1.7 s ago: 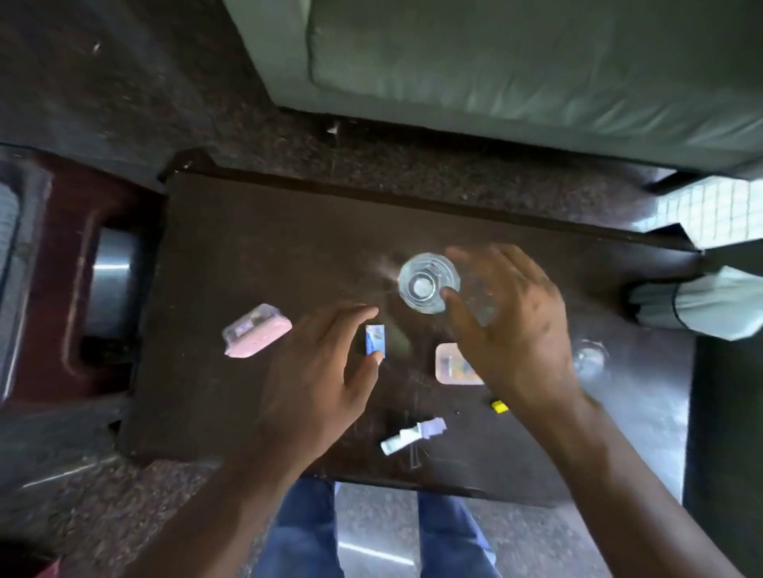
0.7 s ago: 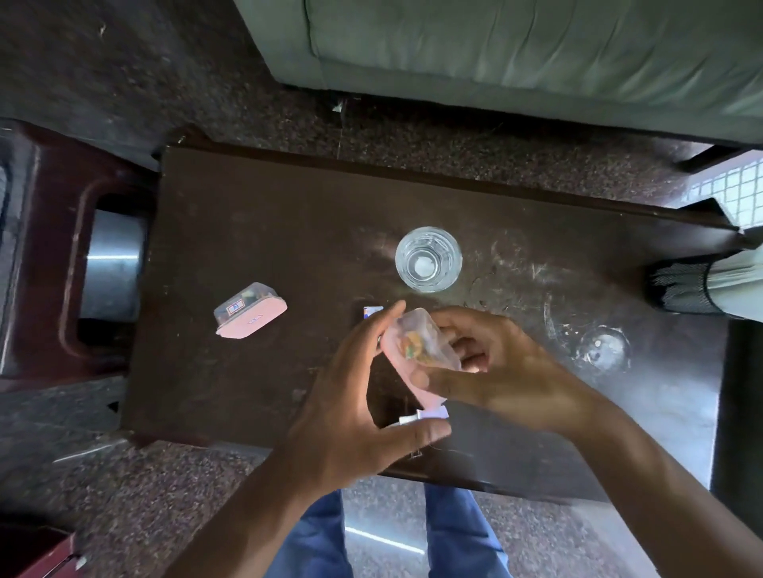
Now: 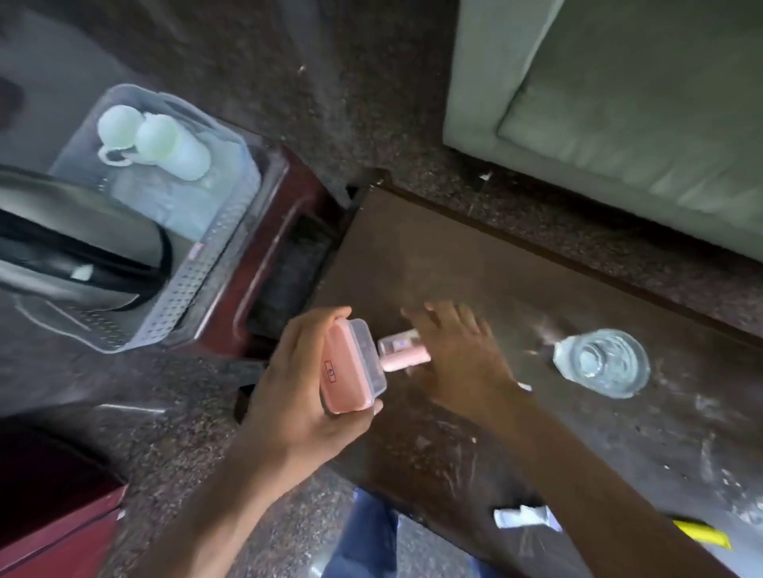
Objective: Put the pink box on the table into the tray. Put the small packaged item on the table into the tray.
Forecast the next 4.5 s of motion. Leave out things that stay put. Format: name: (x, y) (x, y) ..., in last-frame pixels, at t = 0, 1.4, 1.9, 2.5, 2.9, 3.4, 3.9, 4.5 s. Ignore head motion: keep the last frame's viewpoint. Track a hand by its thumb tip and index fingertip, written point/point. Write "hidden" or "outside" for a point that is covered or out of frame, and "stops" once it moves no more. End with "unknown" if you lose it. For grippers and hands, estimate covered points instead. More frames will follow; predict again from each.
clear box with pink lid and orange contents: (352, 366) (168, 179) (177, 188) (180, 190) (172, 186) (180, 208) hidden hidden
clear box with pink lid: (404, 350) (185, 155) (207, 177) (208, 177) (200, 170) (211, 167) stops
yellow stick packet: (701, 533) (701, 533) (701, 533) (701, 533) (701, 533) (701, 533) (701, 533) (715, 562)
left hand: (384, 411)/(355, 314) (220, 195)/(152, 171) (229, 202)/(169, 181) (221, 203)/(189, 197) (201, 202)/(157, 179) (399, 326)/(393, 275) (518, 449)/(512, 386) (520, 423)/(534, 382)
right hand: (412, 371)/(406, 313) (162, 124)/(166, 112) (205, 144)/(199, 137) (219, 158)/(214, 152) (219, 170)/(207, 143) (442, 282)/(422, 252) (645, 508)/(626, 465) (677, 546)/(655, 503)

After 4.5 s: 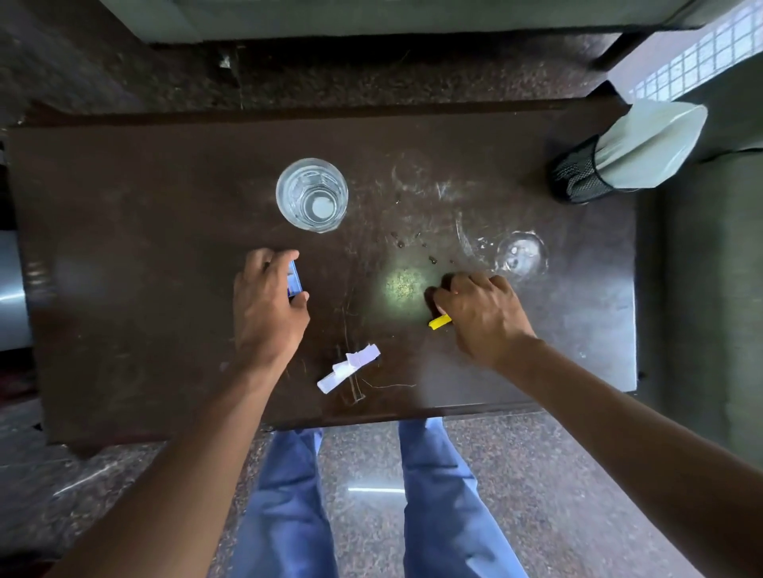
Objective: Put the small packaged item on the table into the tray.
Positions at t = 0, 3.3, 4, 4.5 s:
small blue and white packet: (292, 279) outside outside outside
left hand: (301, 298)/(292, 254) outside outside (278, 390)/(263, 347)
right hand: (457, 322)/(436, 298) outside outside (300, 318)/(277, 308)

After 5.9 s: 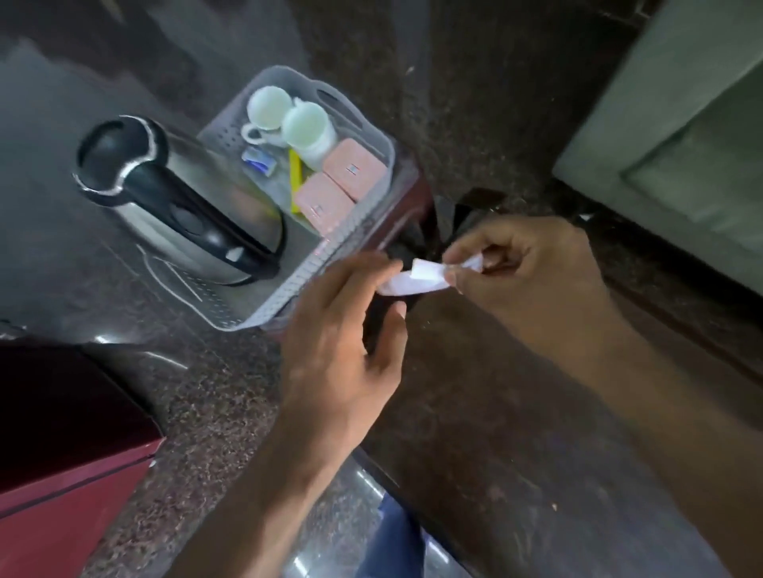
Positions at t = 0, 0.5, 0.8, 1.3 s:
white and lilac sachets: (429, 275) (300, 190) (299, 209) (297, 232)
left hand: (387, 299)/(388, 262) (366, 266)/(315, 214) (372, 286)/(318, 224) (375, 296)/(317, 235)
right hand: (449, 272)/(449, 265) (303, 164)/(291, 169) (305, 184)/(290, 197) (292, 201)/(274, 212)

